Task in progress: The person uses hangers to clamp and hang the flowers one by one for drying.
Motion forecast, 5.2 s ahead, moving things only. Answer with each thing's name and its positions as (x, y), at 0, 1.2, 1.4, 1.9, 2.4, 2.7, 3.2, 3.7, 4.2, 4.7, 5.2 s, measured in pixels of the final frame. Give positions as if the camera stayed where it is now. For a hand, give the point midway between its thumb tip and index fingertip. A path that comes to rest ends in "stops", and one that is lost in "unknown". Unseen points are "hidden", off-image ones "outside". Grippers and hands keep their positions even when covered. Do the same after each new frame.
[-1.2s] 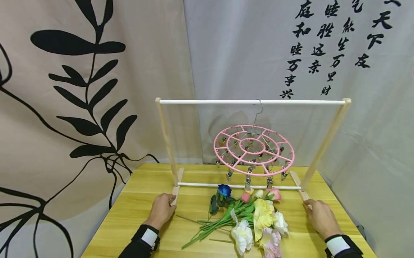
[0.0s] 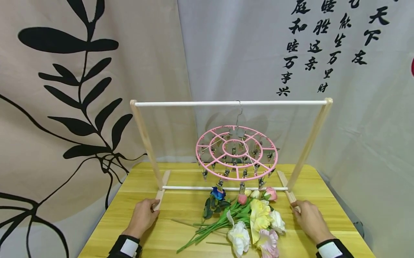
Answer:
pink round clip hanger: (236, 150) (236, 150) (236, 150) (236, 150) (236, 150) (236, 150) (236, 150) (236, 150) (236, 150) (236, 150) (249, 157)
pale pink-lilac flower: (267, 243) (267, 243) (267, 243) (266, 227) (266, 212) (265, 203) (271, 200) (274, 196) (275, 196) (247, 224) (235, 221)
left hand: (157, 206) (190, 219) (208, 231) (218, 245) (218, 235) (218, 227) (217, 221) (215, 207) (219, 196) (231, 186) (229, 186)
right hand: (290, 208) (273, 210) (254, 219) (240, 243) (240, 233) (243, 226) (241, 219) (243, 209) (245, 201) (242, 197) (235, 197)

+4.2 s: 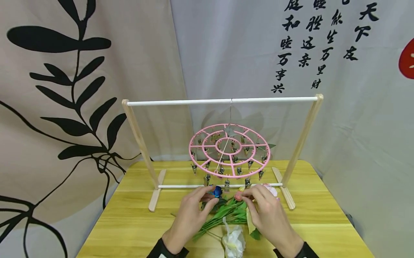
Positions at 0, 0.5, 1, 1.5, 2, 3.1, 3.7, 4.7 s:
pale pink-lilac flower: (269, 191) (242, 220) (230, 217) (226, 213) (223, 212) (214, 213) (217, 202) (210, 200)
left hand: (215, 193) (226, 184) (225, 183) (223, 182) (222, 181) (219, 182) (217, 180) (205, 178)
right hand: (240, 198) (237, 194) (231, 194) (228, 195) (228, 193) (222, 190) (223, 194) (229, 214)

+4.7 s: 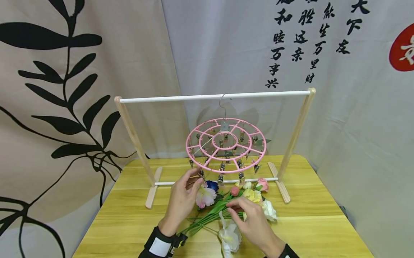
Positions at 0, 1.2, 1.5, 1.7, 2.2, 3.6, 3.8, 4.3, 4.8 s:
pale pink-lilac flower: (205, 196) (196, 184) stops
white open-petaled flower: (230, 237) (227, 251) (229, 251) (230, 251) hidden hidden hidden (269, 208) (254, 227)
left hand: (200, 174) (202, 208) (205, 216) (207, 220) (207, 225) (209, 211) (205, 206) (193, 188) (195, 192)
right hand: (224, 209) (211, 233) (212, 232) (214, 231) (220, 229) (226, 216) (228, 214) (233, 211) (236, 204)

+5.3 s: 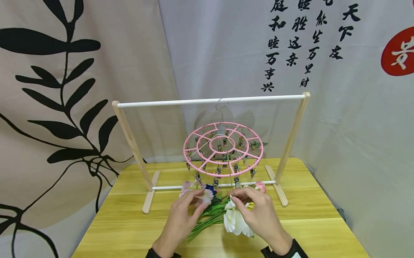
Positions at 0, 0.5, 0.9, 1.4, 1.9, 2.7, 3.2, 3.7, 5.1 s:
white open-petaled flower: (237, 219) (229, 217) (227, 216) (226, 217) (226, 218) (222, 217) (220, 217) (217, 217) (214, 211)
left hand: (204, 198) (213, 191) (217, 184) (220, 182) (218, 184) (213, 184) (209, 184) stops
right hand: (228, 198) (227, 198) (226, 197) (226, 197) (225, 198) (222, 198) (219, 199) (217, 199) (212, 198)

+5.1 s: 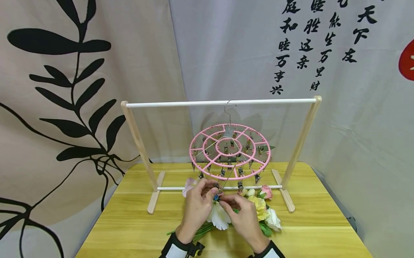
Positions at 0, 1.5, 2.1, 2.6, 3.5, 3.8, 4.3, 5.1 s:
white open-petaled flower: (219, 215) (197, 199) (199, 192) stops
yellow flower: (259, 208) (259, 208) (259, 208) (253, 218) hidden hidden hidden (265, 196)
left hand: (216, 186) (193, 173) (188, 181) (198, 199) (208, 206) (212, 208) (215, 205) (210, 193)
right hand: (217, 201) (243, 203) (233, 207) (236, 214) (246, 211) (252, 211) (257, 209) (251, 211)

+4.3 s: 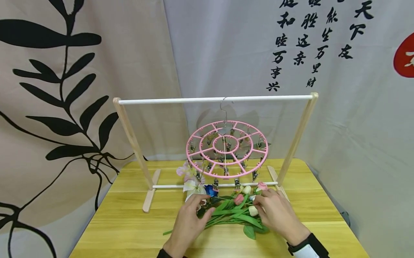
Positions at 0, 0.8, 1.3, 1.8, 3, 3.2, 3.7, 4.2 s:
yellow flower: hidden (258, 199) (261, 215) (257, 226) (230, 229) (226, 226) (218, 224) (215, 222)
left hand: (210, 203) (206, 191) (209, 185) (213, 184) (214, 184) (214, 185) (211, 185) (209, 185)
right hand: (253, 206) (247, 209) (248, 211) (245, 211) (227, 210) (225, 208) (220, 205) (217, 204)

